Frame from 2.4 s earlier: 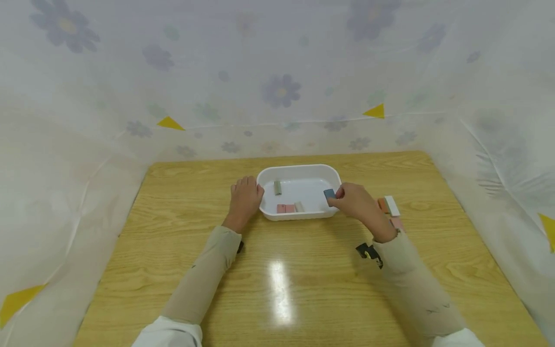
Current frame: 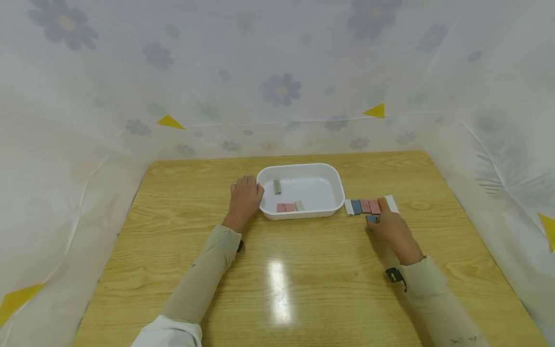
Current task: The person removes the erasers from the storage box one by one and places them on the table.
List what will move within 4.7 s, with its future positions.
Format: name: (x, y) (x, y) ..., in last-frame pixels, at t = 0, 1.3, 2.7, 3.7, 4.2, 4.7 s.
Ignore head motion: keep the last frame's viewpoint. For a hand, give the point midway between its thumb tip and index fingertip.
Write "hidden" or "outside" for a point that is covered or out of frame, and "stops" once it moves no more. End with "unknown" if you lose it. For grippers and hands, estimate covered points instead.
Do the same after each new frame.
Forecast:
beige eraser: (299, 205) (299, 205) (299, 202) (345, 194) (366, 204) (365, 217)
right hand: (376, 221) (309, 206) (307, 208) (350, 198) (372, 206) (371, 219)

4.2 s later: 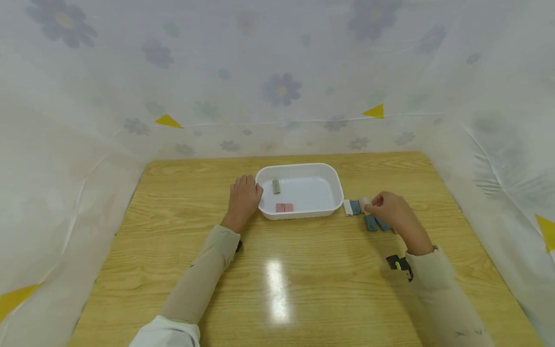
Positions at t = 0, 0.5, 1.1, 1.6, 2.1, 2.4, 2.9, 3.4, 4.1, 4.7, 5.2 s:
beige eraser: (365, 204) (364, 218) (360, 222) stops
right hand: (371, 207) (370, 220) (366, 226) (365, 228) (343, 203) (315, 203) (297, 210) (294, 207) (291, 205) (293, 207) (296, 204)

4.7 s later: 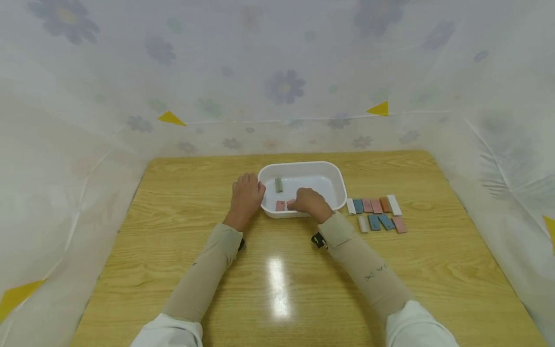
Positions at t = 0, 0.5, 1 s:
pink eraser: (291, 204) (293, 199) (298, 189)
right hand: (296, 206) (299, 203) (302, 191)

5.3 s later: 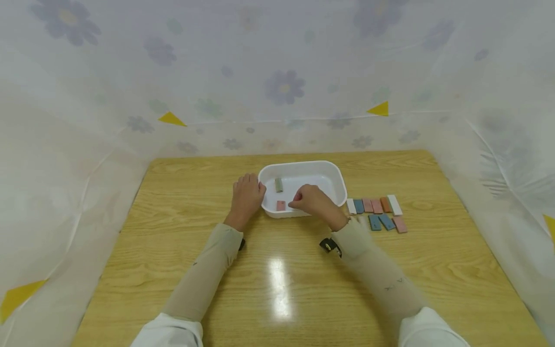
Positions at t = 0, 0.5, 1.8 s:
right hand: (295, 207) (287, 206) (277, 203)

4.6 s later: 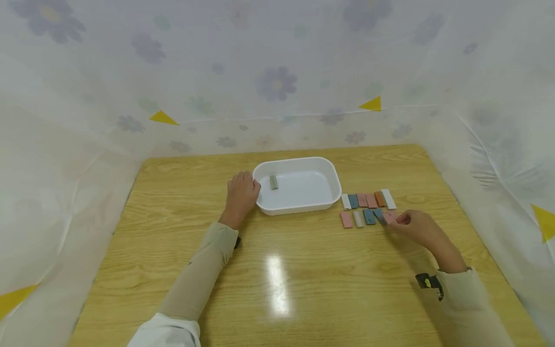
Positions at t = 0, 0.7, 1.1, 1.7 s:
pink eraser: (390, 219) (396, 232) (397, 233) (397, 237)
right hand: (395, 224) (403, 239) (404, 242) (372, 209)

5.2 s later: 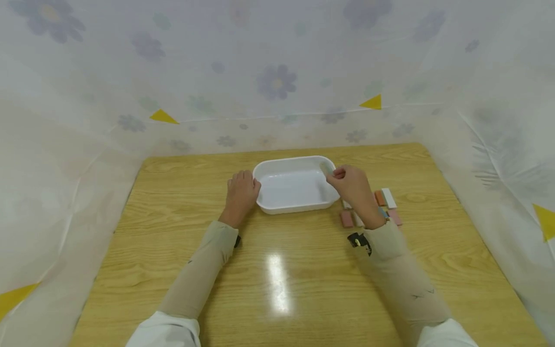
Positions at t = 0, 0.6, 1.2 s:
gray-green eraser: (326, 170) (373, 183) (387, 218)
right hand: (332, 176) (378, 188) (393, 228)

